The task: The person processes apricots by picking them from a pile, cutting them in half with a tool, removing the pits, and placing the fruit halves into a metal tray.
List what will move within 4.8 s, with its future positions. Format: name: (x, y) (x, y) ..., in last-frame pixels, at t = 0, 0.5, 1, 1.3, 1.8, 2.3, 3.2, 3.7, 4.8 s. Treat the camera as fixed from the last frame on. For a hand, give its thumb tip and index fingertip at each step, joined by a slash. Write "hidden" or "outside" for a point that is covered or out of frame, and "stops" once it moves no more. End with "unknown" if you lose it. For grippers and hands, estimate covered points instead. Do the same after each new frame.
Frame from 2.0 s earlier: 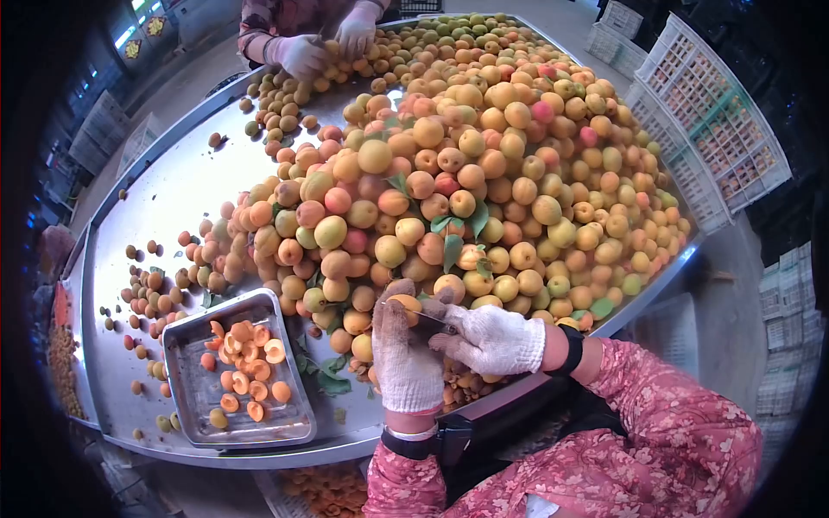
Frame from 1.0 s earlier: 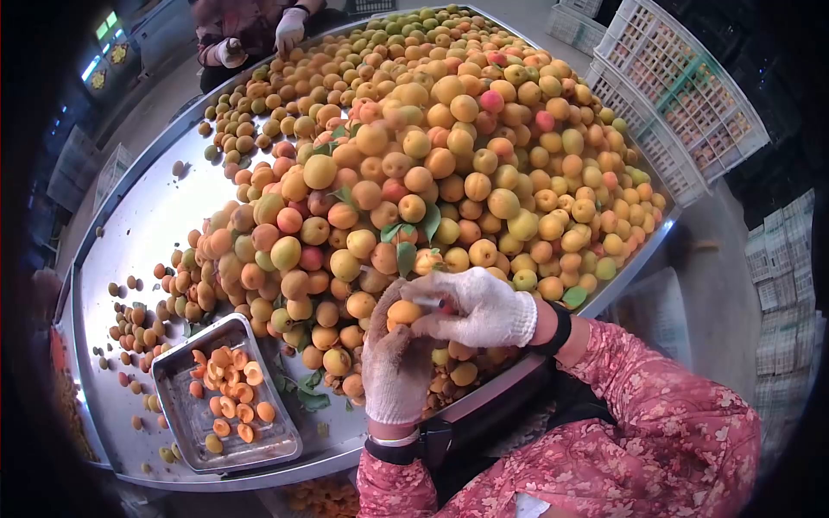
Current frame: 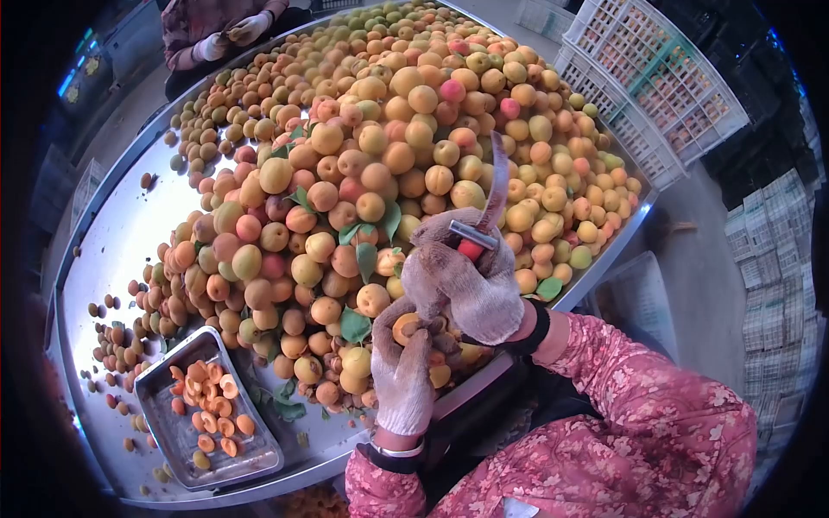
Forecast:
curved knife with red handle: (482, 227) (497, 291) (442, 226) (466, 229) (457, 244) (488, 224) (442, 214) (423, 265) (388, 308)
orange apricot: (407, 329) (409, 334) (422, 326) (427, 329) hidden hidden hidden hidden hidden
orange apricot: hidden hidden hidden hidden hidden (442, 348) (404, 331) (379, 318) (369, 321)
left hand: (420, 330)/(406, 305) (420, 332)/(403, 309) (439, 340)/(416, 313) (439, 343)/(416, 318) (457, 357)/(442, 332) (391, 366)/(381, 357) (446, 361)/(442, 330) (371, 316)/(373, 304) (354, 329)/(356, 298)
right hand: (432, 257)/(425, 233) (426, 311)/(416, 285) (425, 219)/(433, 246) (433, 232)/(431, 261) (433, 242)/(436, 269) (457, 246)/(449, 244) (440, 234)/(421, 246) (430, 290)/(409, 287) (403, 329)/(396, 311)

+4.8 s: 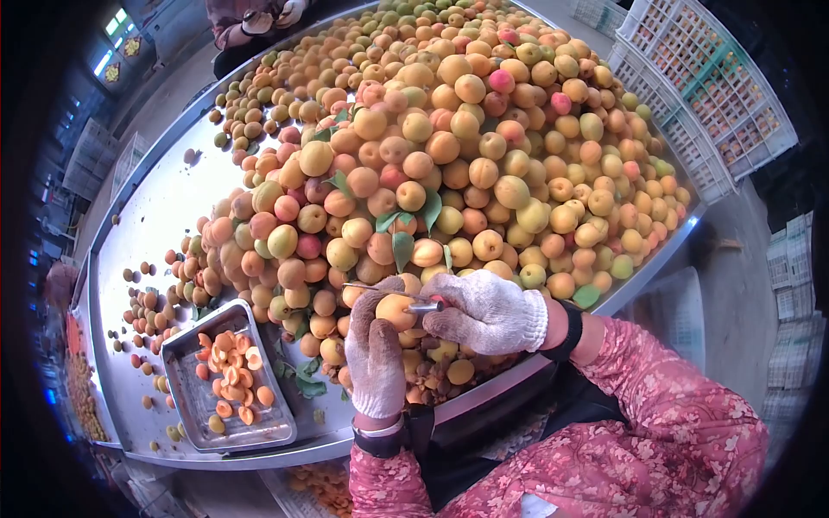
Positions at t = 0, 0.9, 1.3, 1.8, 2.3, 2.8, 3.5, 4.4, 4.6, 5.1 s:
curved knife with red handle: (414, 302) (394, 349) (391, 366) (388, 388) (382, 383) (377, 375) (380, 369) (389, 366) (384, 364) (399, 373)
orange apricot: (395, 312) (379, 359) (371, 383) (353, 369) (348, 374) (351, 364) (345, 361) (358, 351) (363, 358) (369, 370)
left hand: (377, 320)/(386, 287) (357, 373)/(372, 330) (344, 401)/(377, 347) (318, 375)/(348, 341) (306, 381)/(357, 348) (311, 372)/(358, 333) (317, 376)/(342, 328) (318, 354)/(378, 322) (334, 364)/(367, 327) (340, 376)/(363, 337)
right hand: (426, 325)/(423, 305) (402, 372)/(411, 356) (390, 368)/(400, 401) (388, 418)/(393, 395) (377, 410)/(386, 379) (374, 402)/(384, 365) (380, 398)/(389, 367) (383, 395)/(398, 364) (383, 393)/(403, 373) (392, 408)/(411, 390)

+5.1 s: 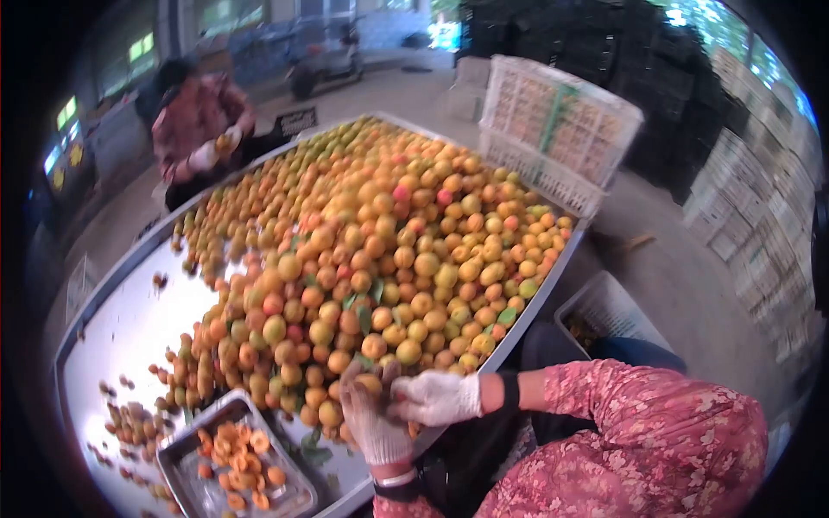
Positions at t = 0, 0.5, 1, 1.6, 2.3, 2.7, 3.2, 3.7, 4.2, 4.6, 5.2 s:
curved knife with red handle: (389, 387) (370, 360) (392, 320) (393, 309) (385, 311) (393, 305) (390, 295) (407, 278) (403, 287) (416, 286) (391, 374)
orange apricot: (368, 386) (366, 384) (378, 363) (365, 378) (383, 383) (387, 384) (392, 385) (401, 384) (387, 385) (380, 389) (228, 449)
left hand: (350, 387)/(356, 366) (340, 388)/(357, 357) (377, 380)/(374, 352) (354, 379)/(355, 360) (393, 377)/(380, 365) (397, 379)/(384, 365) (403, 379)/(389, 367) (417, 382)/(397, 364) (386, 379)/(392, 371) (368, 377)/(367, 359) (226, 448)/(221, 441)
right hand: (392, 412)/(402, 403) (373, 391)/(363, 362) (384, 336)/(380, 345) (376, 334)/(379, 334) (355, 339)/(353, 322) (357, 339)/(356, 320) (361, 326)/(360, 317) (385, 292)/(392, 305) (388, 292)/(384, 311) (403, 299)/(399, 305) (396, 398)/(394, 371)

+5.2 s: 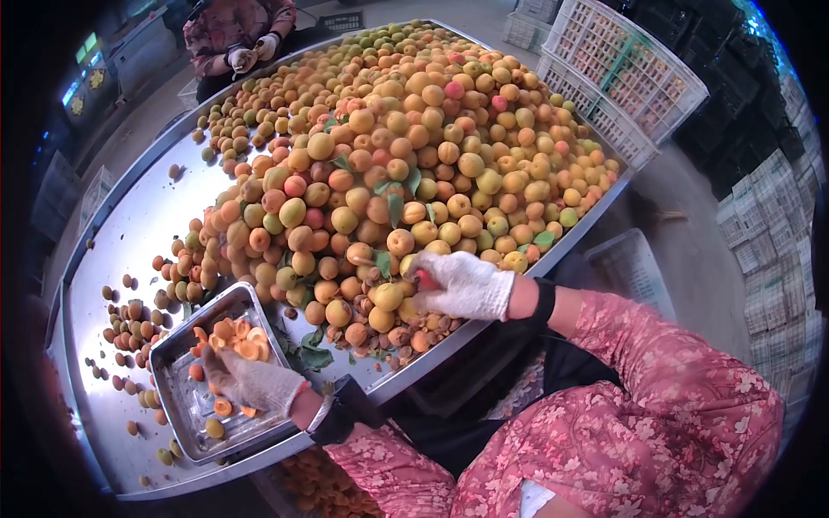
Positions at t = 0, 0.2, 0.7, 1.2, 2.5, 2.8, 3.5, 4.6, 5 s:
curved knife with red handle: (417, 275) (387, 293) (391, 246) (412, 228) (414, 271) (417, 277) (408, 291) (398, 298) (396, 287)
yellow-green apricot: (389, 297) (381, 298) (395, 265) (392, 280) (397, 287) (383, 276) (377, 280) (369, 286) (353, 290)
left hand: (217, 346)/(213, 337) (227, 330)/(220, 322) (396, 278)/(381, 256) (375, 277)/(390, 260) (377, 288)/(390, 267) (352, 289)/(369, 257) (365, 291)/(367, 262) (340, 288)/(369, 261) (361, 280)/(341, 261)
right hand: (417, 303)/(420, 272) (399, 315)/(389, 284) (396, 288)/(395, 246) (418, 242)/(414, 259) (424, 266)/(427, 310) (418, 295)/(418, 293) (408, 316)/(412, 296) (395, 319)/(400, 292) (401, 310)/(405, 297)

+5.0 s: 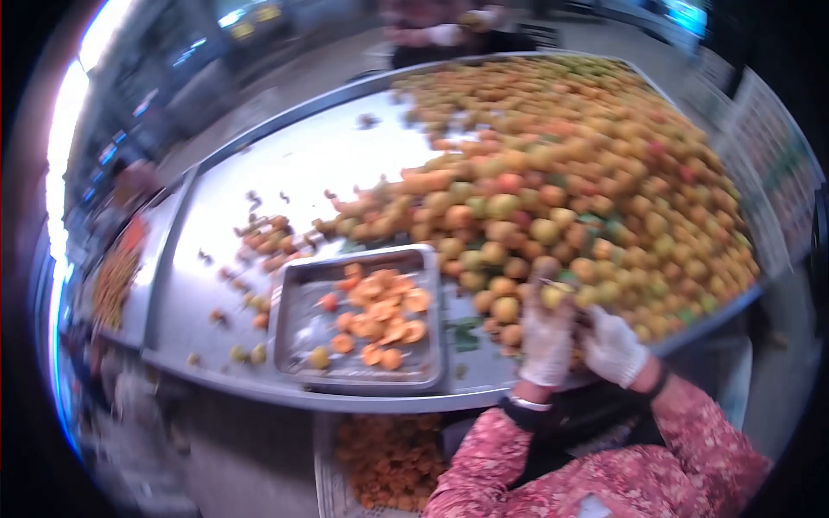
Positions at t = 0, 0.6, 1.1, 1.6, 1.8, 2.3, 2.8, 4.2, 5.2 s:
curved knife with red handle: (578, 308) (557, 279) hidden hidden hidden hidden hidden (584, 308) (576, 318)
yellow-green apricot: (556, 297) (548, 284) (549, 280) (538, 278) (536, 281) (536, 289) hidden (586, 298) (575, 303)
left hand: (567, 291)/(548, 268) (552, 282)/(540, 265) (552, 278)/(542, 270) (535, 278)/(538, 266) (543, 280)/(535, 262) (536, 277)/(539, 273) (558, 289)/(553, 272) (590, 306)/(582, 274) (576, 322)/(576, 279)
right hand: (574, 329)/(580, 320) (564, 308)/(562, 299) (563, 307)/(555, 296) (555, 309)/(553, 305) (558, 305)/(553, 296) (554, 315)/(548, 307) (568, 324)/(556, 334) (588, 329)/(600, 274) (579, 335)/(584, 280)

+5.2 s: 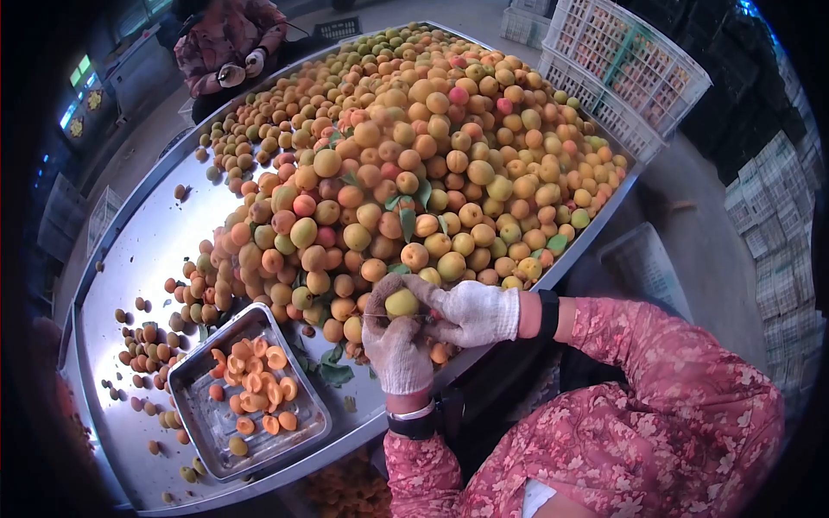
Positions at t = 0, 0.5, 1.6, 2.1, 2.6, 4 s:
curved knife with red handle: (417, 315) (434, 279) (458, 205) (450, 183) (454, 175) (439, 190)
yellow-green apricot: (402, 304) (407, 288) (418, 299) (421, 306) hidden hidden
left hand: (411, 324)/(394, 279) (408, 304)/(397, 278) (440, 299)/(418, 279) (438, 306)/(420, 282) (434, 298)/(424, 275) (433, 296)/(405, 269)
right hand: (430, 329)/(407, 273) (432, 305)/(413, 273) (412, 233)/(412, 213) (412, 207)/(414, 207) (427, 206)/(416, 217) (424, 195)/(412, 217)

